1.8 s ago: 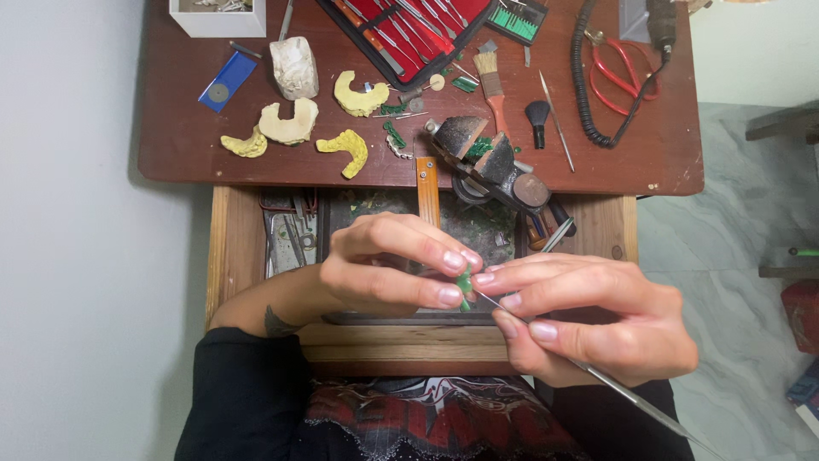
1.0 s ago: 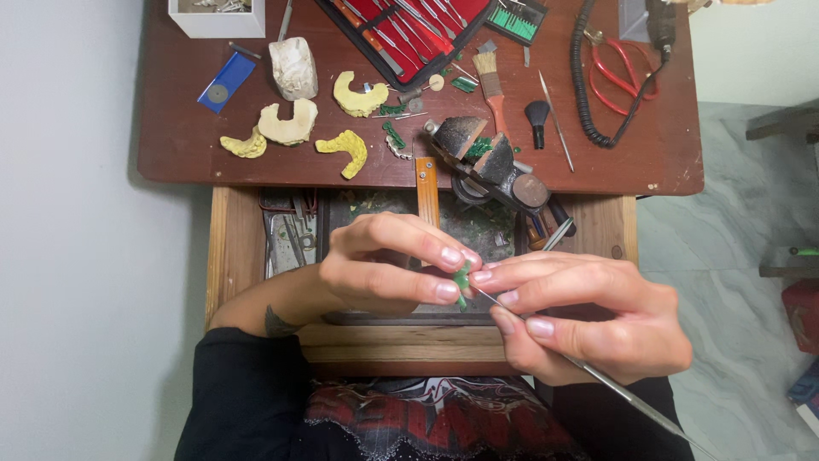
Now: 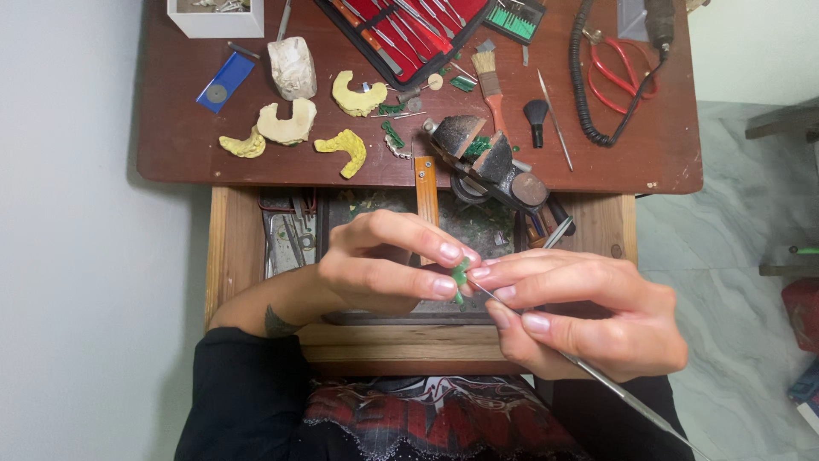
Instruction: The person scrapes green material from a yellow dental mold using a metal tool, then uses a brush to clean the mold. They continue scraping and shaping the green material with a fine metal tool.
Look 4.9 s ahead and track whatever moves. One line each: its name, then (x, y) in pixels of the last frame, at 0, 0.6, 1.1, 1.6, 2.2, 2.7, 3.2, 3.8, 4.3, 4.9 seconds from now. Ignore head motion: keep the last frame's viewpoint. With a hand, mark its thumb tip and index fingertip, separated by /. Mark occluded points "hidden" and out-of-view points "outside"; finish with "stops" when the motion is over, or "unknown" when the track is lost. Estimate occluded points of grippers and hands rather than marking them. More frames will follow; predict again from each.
thin metal carving tool: (594, 371) (604, 371) (596, 373) (596, 372) (598, 374) (619, 371) (614, 372) (614, 376) (626, 376) (606, 378)
left hand: (450, 286)/(449, 287) (450, 290)/(449, 292) (446, 296)/(451, 293) (460, 296)/(447, 291) (464, 297)/(448, 293) (463, 294)/(448, 297) (460, 295)/(447, 293) (460, 295)/(447, 296) (448, 289)/(448, 294) (468, 300)/(440, 281)
right hand: (496, 311)/(528, 324) (502, 308)/(538, 325) (497, 314)/(527, 328) (499, 312)/(527, 327) (497, 317)/(529, 329) (512, 318)/(551, 328) (500, 313)/(537, 329) (497, 315)/(534, 331) (501, 311)/(542, 326) (499, 322)/(541, 334)

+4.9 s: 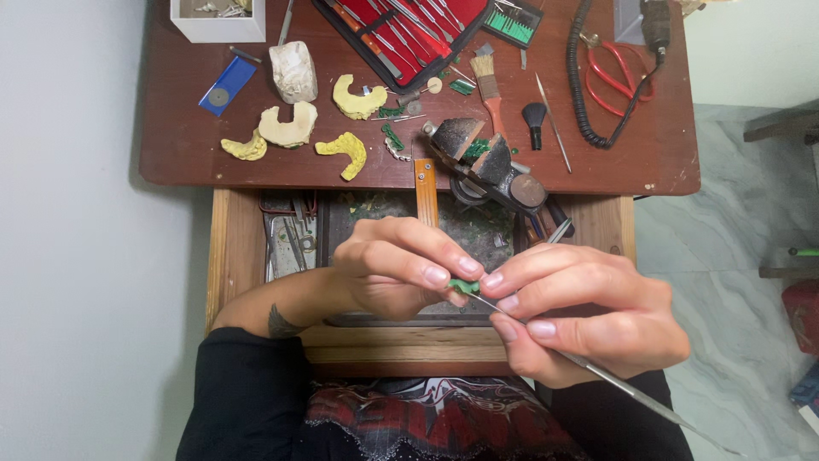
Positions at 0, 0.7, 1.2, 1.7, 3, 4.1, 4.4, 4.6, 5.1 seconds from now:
small green wax piece: (465, 286) (463, 275) (462, 276) (462, 275) (458, 281) (451, 281) (452, 276) (451, 276) (460, 276)
left hand: (466, 299)/(439, 280) (465, 288)/(435, 272) (458, 285)/(437, 273) (458, 285)/(436, 278) (458, 285)/(441, 283) (465, 296)/(412, 262) (456, 305)/(402, 237) (453, 301)/(430, 252) (461, 295)/(438, 263)
right hand: (497, 320)/(538, 331) (483, 304)/(526, 315) (489, 306)/(529, 318) (487, 304)/(525, 317) (503, 307)/(541, 320) (506, 315)/(547, 324) (511, 320)/(544, 322) (506, 322)/(543, 325) (505, 311)/(542, 323)

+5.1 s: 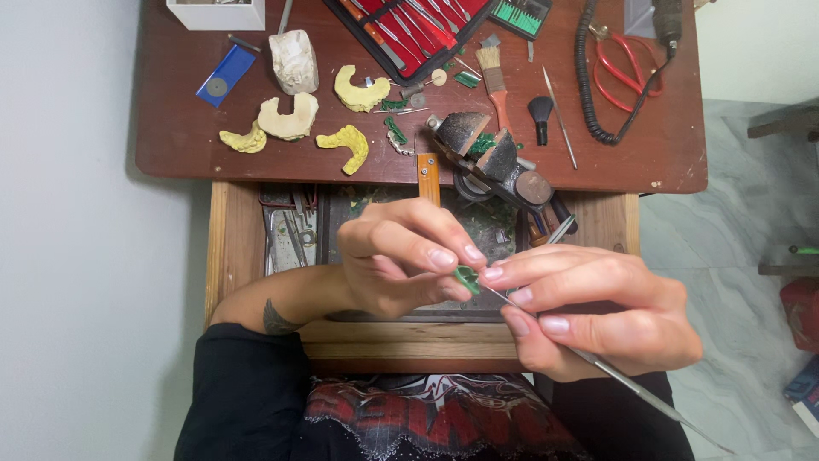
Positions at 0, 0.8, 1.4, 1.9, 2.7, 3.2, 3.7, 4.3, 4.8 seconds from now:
small green wax piece: (467, 278) (465, 304) (469, 309) stops
thin metal carving tool: (605, 368) (596, 375) (597, 378) (599, 380) (600, 380) (591, 389) stops
left hand: (466, 297)/(445, 265) (469, 325)/(442, 285) (470, 330)/(449, 286) (465, 322)/(452, 286) (464, 317)/(457, 279) (465, 320)/(454, 280) (469, 335)/(455, 291) stops
right hand: (512, 314)/(552, 328) (506, 331)/(548, 341) (507, 336)/(550, 344) (507, 338)/(548, 348) (507, 331)/(550, 347) (502, 335)/(544, 356) (501, 338)/(546, 359) (500, 333)/(547, 358) (503, 331)/(548, 354)

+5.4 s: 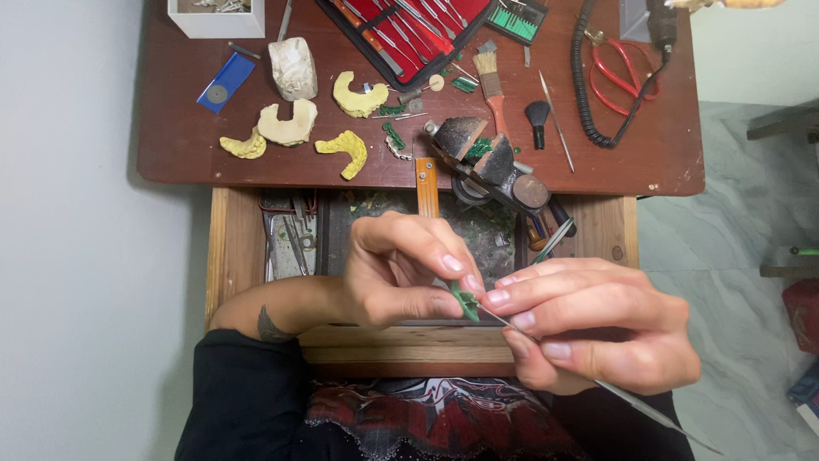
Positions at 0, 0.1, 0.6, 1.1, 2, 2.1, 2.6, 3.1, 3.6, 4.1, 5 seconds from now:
small green wax piece: (466, 302) (467, 300) (479, 273) (474, 281) (461, 284) (463, 287) (456, 291) (455, 297) (454, 299) (459, 313) (452, 317)
left hand: (457, 314)/(451, 272) (460, 312)/(454, 270) (466, 309)/(462, 268) (470, 312)/(456, 285) (473, 296)/(443, 278) (475, 305)/(441, 286) (472, 309)/(439, 282) (466, 314)/(438, 290) (462, 311)/(434, 293) (439, 320)/(446, 317) (428, 316)/(439, 317)
right hand: (513, 338)/(554, 350) (511, 333)/(554, 348) (512, 318)/(549, 328) (514, 324)/(553, 332) (505, 323)/(547, 332) (508, 327)/(550, 333) (496, 324)/(537, 332) (493, 337)/(534, 344) (512, 338)/(551, 342) (504, 345)/(542, 346) (502, 343)/(536, 349)

